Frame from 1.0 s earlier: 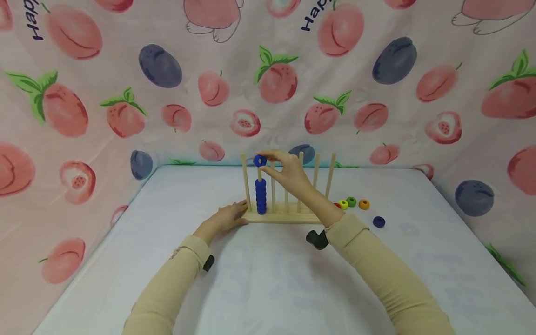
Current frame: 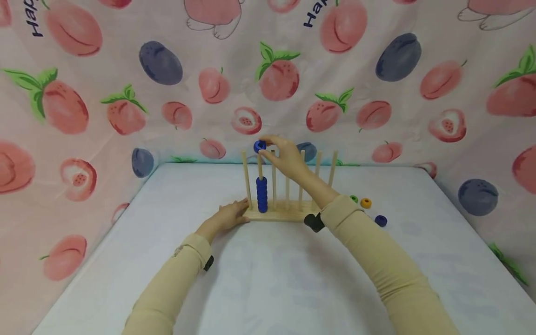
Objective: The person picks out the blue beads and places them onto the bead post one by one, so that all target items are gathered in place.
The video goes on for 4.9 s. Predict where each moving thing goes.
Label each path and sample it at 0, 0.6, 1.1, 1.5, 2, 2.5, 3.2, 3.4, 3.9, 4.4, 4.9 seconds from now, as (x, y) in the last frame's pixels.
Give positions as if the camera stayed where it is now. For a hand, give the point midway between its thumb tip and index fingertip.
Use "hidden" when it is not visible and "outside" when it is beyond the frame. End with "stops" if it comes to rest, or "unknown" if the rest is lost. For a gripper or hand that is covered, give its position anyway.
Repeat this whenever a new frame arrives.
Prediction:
blue bead: (260, 146) (258, 152) (260, 174) stops
right hand: (261, 146) (259, 149) (259, 152) (262, 151) (271, 154) (297, 161) (331, 179) (333, 181) (341, 189) (342, 198) (342, 209)

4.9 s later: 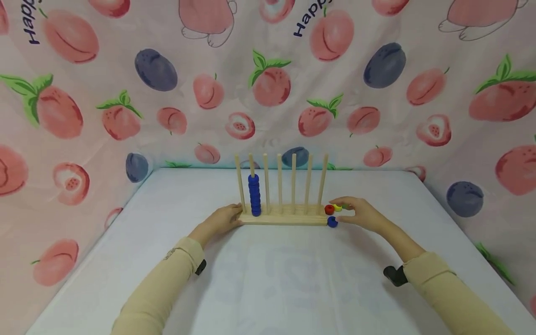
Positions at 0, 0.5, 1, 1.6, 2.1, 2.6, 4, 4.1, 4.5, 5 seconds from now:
blue bead: (332, 221) (332, 221) (332, 221) (332, 221) (332, 221) (332, 221) (315, 219) (312, 217) (304, 215) (292, 209)
right hand: (334, 211) (335, 214) (335, 219) (334, 222) (333, 222) (333, 221) (315, 220) (312, 220) (304, 216) (292, 210)

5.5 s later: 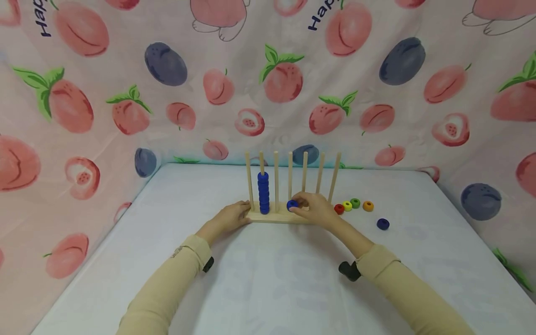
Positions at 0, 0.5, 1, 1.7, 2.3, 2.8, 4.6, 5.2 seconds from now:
blue bead: (292, 205) (282, 201) (275, 194) (271, 178) (264, 168) (262, 158) (262, 170) (262, 170)
right hand: (291, 205) (280, 202) (274, 193) (270, 179) (265, 169) (263, 159) (262, 153) (269, 151)

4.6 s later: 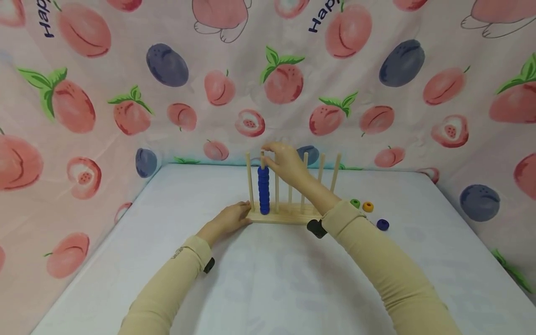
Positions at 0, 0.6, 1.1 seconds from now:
right hand: (263, 153) (269, 152) (289, 161)

